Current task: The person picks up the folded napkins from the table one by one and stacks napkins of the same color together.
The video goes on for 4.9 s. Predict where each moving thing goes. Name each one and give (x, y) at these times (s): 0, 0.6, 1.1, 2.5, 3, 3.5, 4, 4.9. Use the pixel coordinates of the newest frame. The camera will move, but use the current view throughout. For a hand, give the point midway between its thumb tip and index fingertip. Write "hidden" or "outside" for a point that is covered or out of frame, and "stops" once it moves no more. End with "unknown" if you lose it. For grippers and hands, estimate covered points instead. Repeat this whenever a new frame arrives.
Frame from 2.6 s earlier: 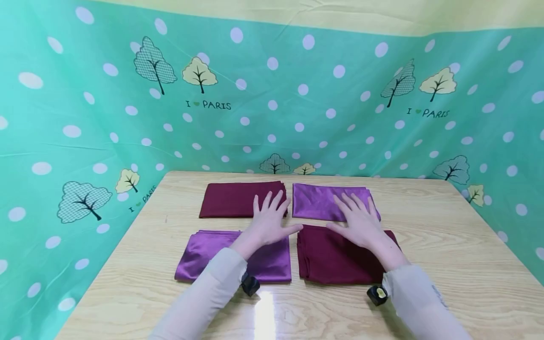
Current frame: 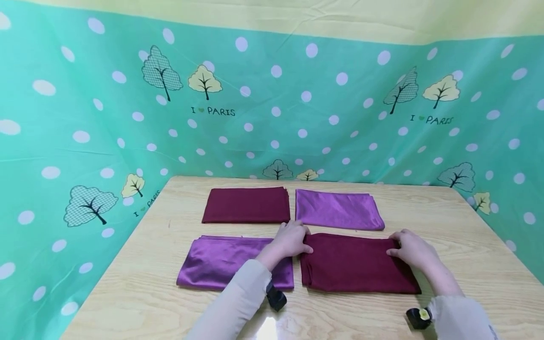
folded burgundy napkin: (356, 263) (356, 264) (358, 263) (351, 232) (340, 217) (334, 208) (321, 205) (292, 205)
left hand: (309, 244) (310, 247) (311, 243) (299, 218) (289, 205) (282, 195) (271, 188) (247, 187)
right hand: (389, 248) (390, 251) (394, 245) (392, 215) (382, 204) (374, 193) (362, 189) (332, 191)

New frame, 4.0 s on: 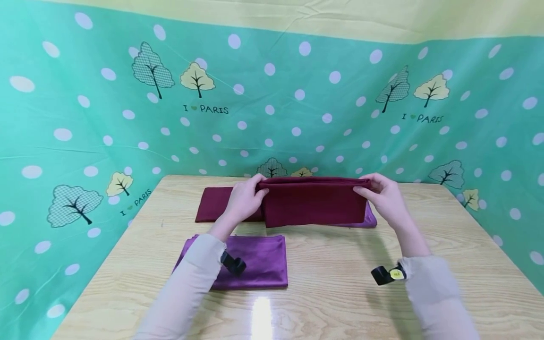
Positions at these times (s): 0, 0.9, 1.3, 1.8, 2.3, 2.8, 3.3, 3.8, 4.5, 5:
folded burgundy napkin: (314, 202) (285, 202) (275, 201) (264, 201) (256, 200) (249, 197) (244, 196) stops
left hand: (265, 186) (240, 186) (230, 184) (216, 184) (206, 179) (201, 179) (195, 177) stops
right hand: (355, 186) (326, 189) (315, 188) (302, 187) (293, 185) (288, 182) (283, 180) (279, 179) stops

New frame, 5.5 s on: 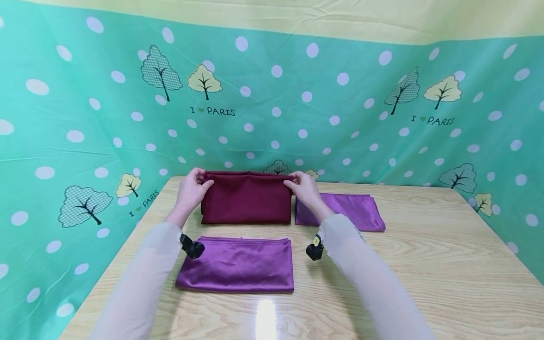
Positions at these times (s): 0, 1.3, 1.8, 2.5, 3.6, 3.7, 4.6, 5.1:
left hand: (204, 177) (213, 182) (216, 184) (213, 191) (209, 191) (209, 190) (207, 195) (205, 198)
right hand: (283, 179) (286, 184) (287, 187) (287, 191) (286, 196) stops

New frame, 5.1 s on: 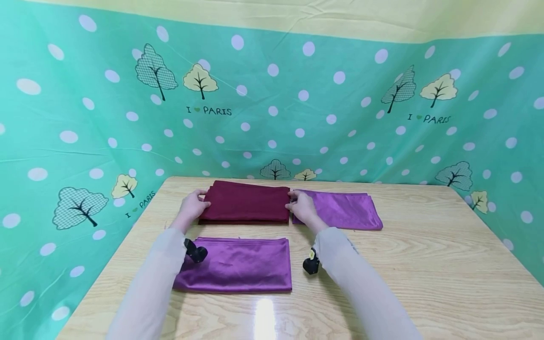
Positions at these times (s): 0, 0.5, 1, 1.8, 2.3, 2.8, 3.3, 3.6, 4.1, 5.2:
left hand: (202, 198) (201, 201) (199, 206) (195, 215) (195, 224) (198, 233) (197, 245) (196, 249) stops
right hand: (284, 200) (284, 201) (285, 206) (285, 215) (284, 224) (280, 233) (278, 237) (278, 241) (278, 246) (278, 248)

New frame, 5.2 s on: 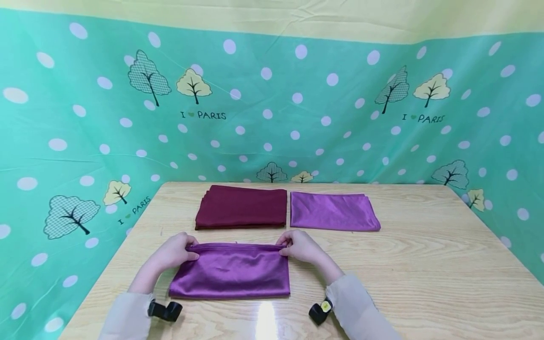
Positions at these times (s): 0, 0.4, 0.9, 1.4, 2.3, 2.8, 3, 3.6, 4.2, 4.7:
folded purple satin napkin: (233, 270) (233, 270) (235, 269) (241, 264) (252, 253) (261, 244) (265, 240) (281, 234) (295, 228) (303, 226)
left hand: (194, 257) (193, 256) (194, 255) (198, 248) (208, 237) (217, 230) (221, 227) (237, 223) (251, 218) (260, 215)
right hand: (275, 252) (276, 251) (277, 249) (282, 243) (293, 232) (302, 223) (306, 221) (322, 215) (338, 211) (346, 209)

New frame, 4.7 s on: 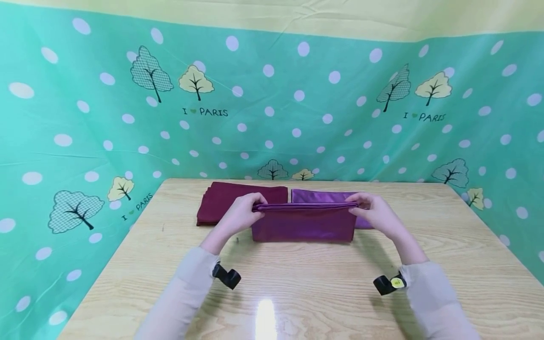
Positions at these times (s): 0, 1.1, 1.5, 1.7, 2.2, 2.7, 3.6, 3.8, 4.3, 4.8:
folded purple satin napkin: (303, 223) (322, 214) (331, 210) (335, 208) stops
left hand: (262, 212) (279, 204) (287, 199) (290, 195) (295, 190) (295, 187) stops
right hand: (346, 207) (366, 198) (374, 189) (380, 187) (385, 184) (386, 183) (382, 186) (380, 186) stops

